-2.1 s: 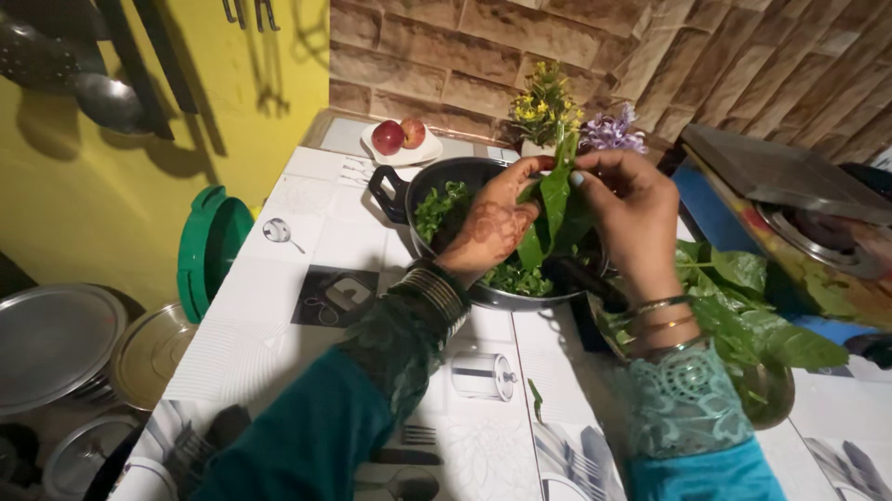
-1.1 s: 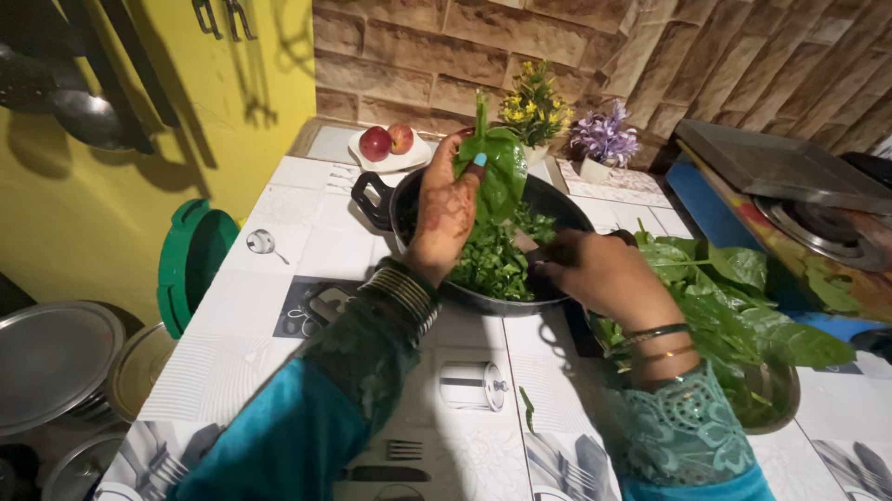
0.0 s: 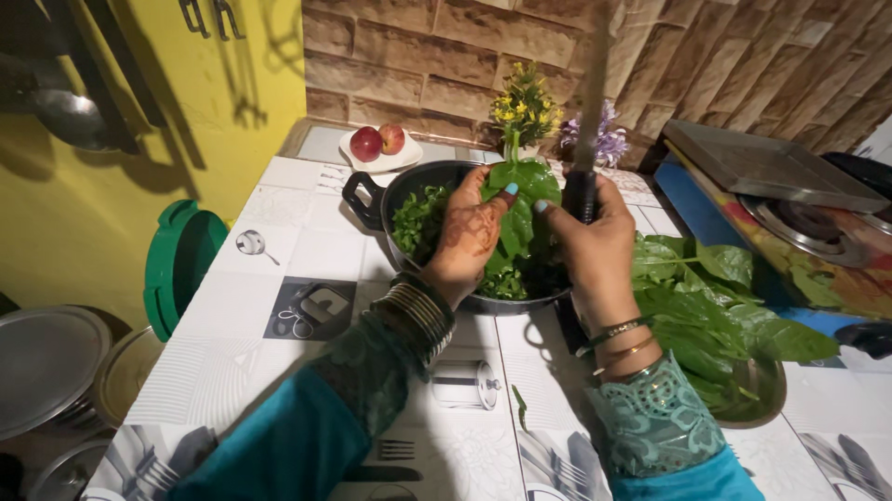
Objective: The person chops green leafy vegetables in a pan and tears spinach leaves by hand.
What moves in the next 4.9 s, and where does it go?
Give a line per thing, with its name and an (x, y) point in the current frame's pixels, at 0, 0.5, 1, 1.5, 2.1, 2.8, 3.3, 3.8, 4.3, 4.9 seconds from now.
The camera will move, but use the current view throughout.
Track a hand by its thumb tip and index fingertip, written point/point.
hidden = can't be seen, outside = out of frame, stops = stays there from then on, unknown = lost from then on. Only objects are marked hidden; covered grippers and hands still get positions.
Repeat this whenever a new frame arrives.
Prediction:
black-handled kitchen knife: (590, 132) (537, 134) (594, 134) (588, 152) (596, 147) (554, 153) (594, 149) (571, 152) (629, 149) (577, 173)
small bunch of spinach leaves: (521, 199) (497, 199) (509, 201) (519, 211) (525, 205) (519, 182) (527, 213) (530, 197) (522, 161) (527, 208)
left hand: (513, 188)/(512, 165) (508, 194)/(508, 173) (511, 193)/(511, 171) (526, 197)/(531, 173) (522, 201)/(516, 193) (520, 204)/(517, 182) (515, 205)/(521, 190) (524, 202)/(533, 201) (491, 165)/(504, 180) (499, 216)/(519, 216)
right hand: (543, 208)/(563, 191) (530, 215)/(556, 170) (553, 198)/(569, 186) (540, 212)/(551, 199) (543, 211)/(575, 197) (534, 218)/(555, 198) (538, 206)/(557, 200) (535, 216)/(552, 203) (593, 177)/(589, 186) (585, 204)/(575, 222)

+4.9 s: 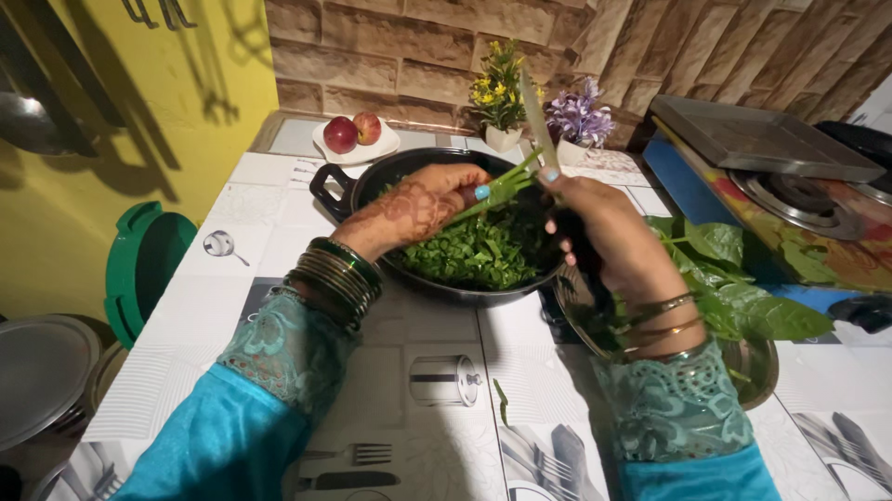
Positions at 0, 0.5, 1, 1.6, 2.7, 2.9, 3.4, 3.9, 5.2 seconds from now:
black-handled kitchen knife: (546, 149) (533, 153) (520, 155) (518, 130) (506, 148) (503, 145) (518, 141) (499, 150) (486, 156)
small bunch of spinach leaves: (499, 189) (501, 200) (489, 194) (469, 160) (484, 193) (484, 191) (477, 178) (482, 192) (477, 197)
left hand: (471, 199)/(491, 198) (470, 210)/(492, 204) (449, 203)/(471, 189) (445, 186)/(469, 174) (462, 200)/(478, 197) (458, 200)/(477, 194) (445, 191)/(464, 182) (459, 198)/(476, 193) (452, 202)/(470, 197)
right hand: (558, 181)/(549, 201) (534, 172)/(538, 219) (510, 166)/(551, 217) (529, 128)/(531, 196) (512, 164)/(524, 209) (509, 164)/(527, 215) (523, 154)/(554, 215) (504, 168)/(522, 216) (497, 175)/(527, 223)

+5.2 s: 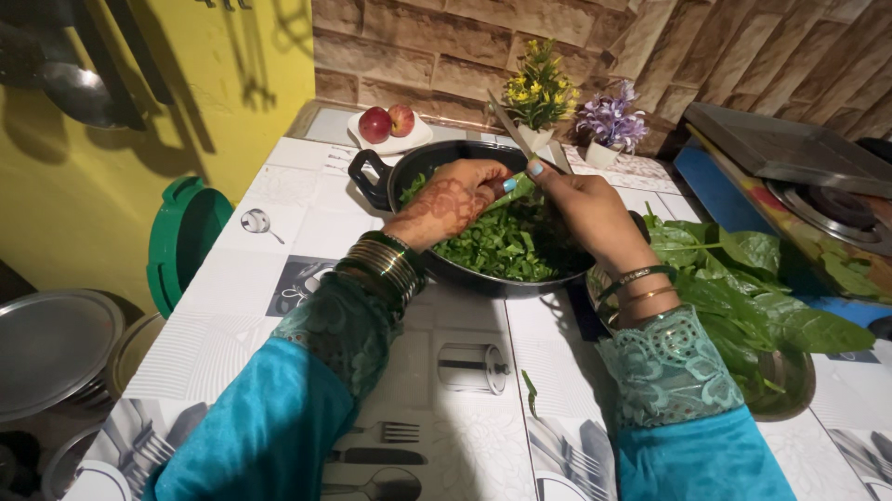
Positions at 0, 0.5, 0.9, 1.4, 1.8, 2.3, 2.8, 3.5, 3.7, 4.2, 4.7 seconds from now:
small bunch of spinach leaves: (514, 189) (515, 187) (507, 194) (509, 195) (509, 194) (507, 197) (512, 198) (508, 185) (509, 199) (511, 176) (507, 165)
left hand: (489, 194)/(507, 189) (493, 190)/(505, 184) (488, 196)/(504, 190) (491, 192)/(508, 186) (491, 194)/(506, 186) (495, 194)/(510, 191) (499, 199)/(517, 195) (503, 178)/(519, 176) (500, 195)/(518, 185) (513, 192)/(523, 161) (493, 186)/(512, 168)
right hand: (536, 168)/(563, 218) (538, 167)/(576, 224) (534, 173)/(575, 227) (525, 172)/(567, 228) (527, 167)/(570, 231) (525, 174)/(561, 231) (532, 169)/(567, 222) (551, 151)/(566, 214) (541, 158)/(553, 210) stops

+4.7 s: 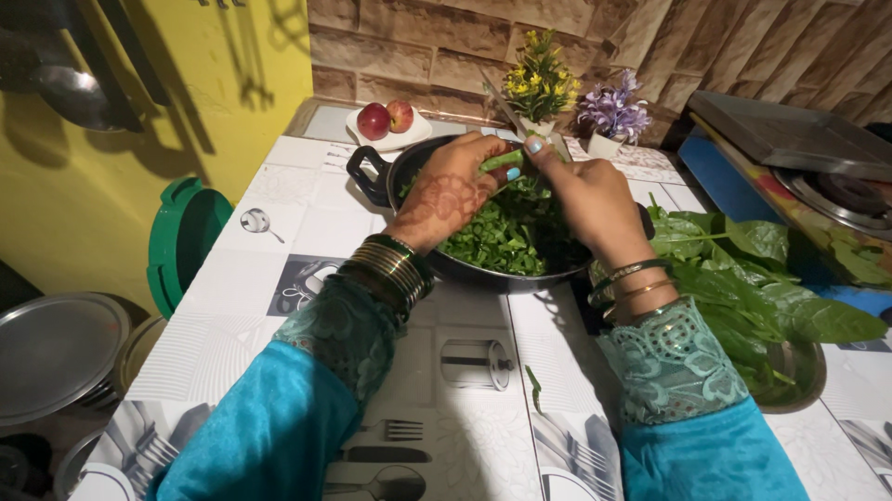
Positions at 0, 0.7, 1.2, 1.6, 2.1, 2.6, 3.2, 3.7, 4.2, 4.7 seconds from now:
black-handled kitchen knife: (524, 135) (560, 120) (553, 145) (554, 190) (565, 144) (539, 145) (516, 143) (529, 152) (522, 142) (525, 140)
small bunch of spinach leaves: (503, 161) (510, 188) (517, 190) (503, 157) (509, 161) (510, 176) (499, 170) (502, 203) (509, 173) (513, 177)
left hand: (490, 183)/(509, 165) (510, 170)/(515, 137) (515, 195)/(536, 168) (491, 171)/(513, 153) (488, 185)/(521, 158) (501, 188)/(529, 169) (509, 176)/(524, 156) (515, 194)/(527, 188) (501, 189)/(537, 164) (506, 191)/(535, 171)
right hand: (537, 150)/(575, 213) (545, 168)/(542, 182) (529, 180)/(532, 187) (577, 199)/(569, 175) (546, 186)/(569, 173) (522, 167)/(543, 187) (523, 159)/(563, 224) (516, 175)/(545, 207) (529, 160)/(556, 215) (525, 164)/(567, 217)

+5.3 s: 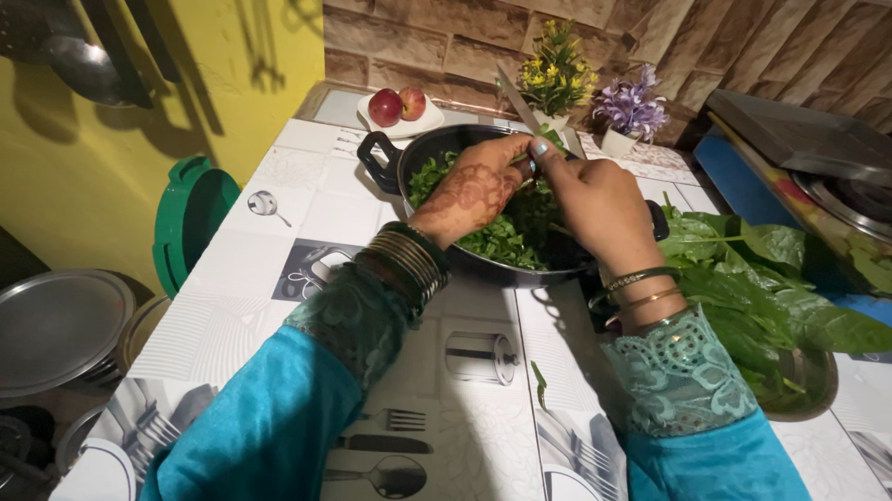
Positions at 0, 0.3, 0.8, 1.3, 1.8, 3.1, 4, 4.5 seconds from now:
black-handled kitchen knife: (534, 128) (529, 133) (541, 137) (530, 131) (566, 135) (553, 131) (550, 131) (539, 130)
small bunch of spinach leaves: (525, 159) (531, 161) (528, 182) (531, 168) (522, 160) (520, 181) (520, 184) (525, 177)
left hand: (513, 179)/(549, 160) (516, 170)/(525, 153) (525, 183)/(550, 168) (514, 178)/(537, 161) (511, 157)/(528, 132) (526, 162)/(539, 152) stops
right hand: (543, 146)/(569, 209) (543, 147)/(568, 210) (541, 156)/(564, 207) (538, 148)/(569, 214) (553, 161)/(597, 204) (547, 154)/(581, 206) (543, 158)/(580, 213) (542, 150)/(576, 213)

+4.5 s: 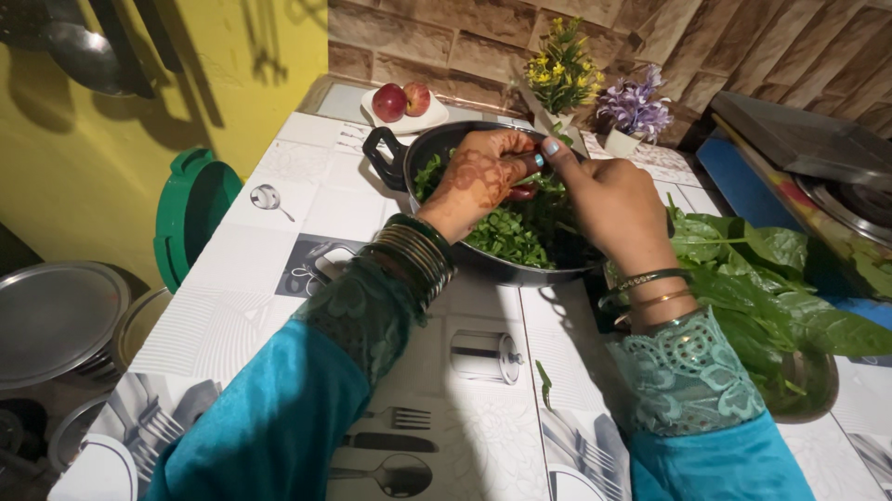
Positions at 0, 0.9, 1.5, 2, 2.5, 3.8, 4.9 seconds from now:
small bunch of spinach leaves: (534, 175) (542, 173) (544, 173) (543, 170) (531, 148) (567, 158) (551, 154)
left hand: (534, 162)/(545, 156) (536, 164)/(547, 165) (538, 164)/(554, 163) (534, 162)/(548, 165) (523, 146)/(533, 142) (521, 151)/(520, 121) (531, 155)/(542, 159)
right hand: (552, 148)/(585, 213) (569, 145)/(586, 196) (557, 153)/(592, 213) (551, 149)/(588, 210) (564, 141)/(598, 211) (549, 180)/(579, 199) (568, 146)/(584, 195)

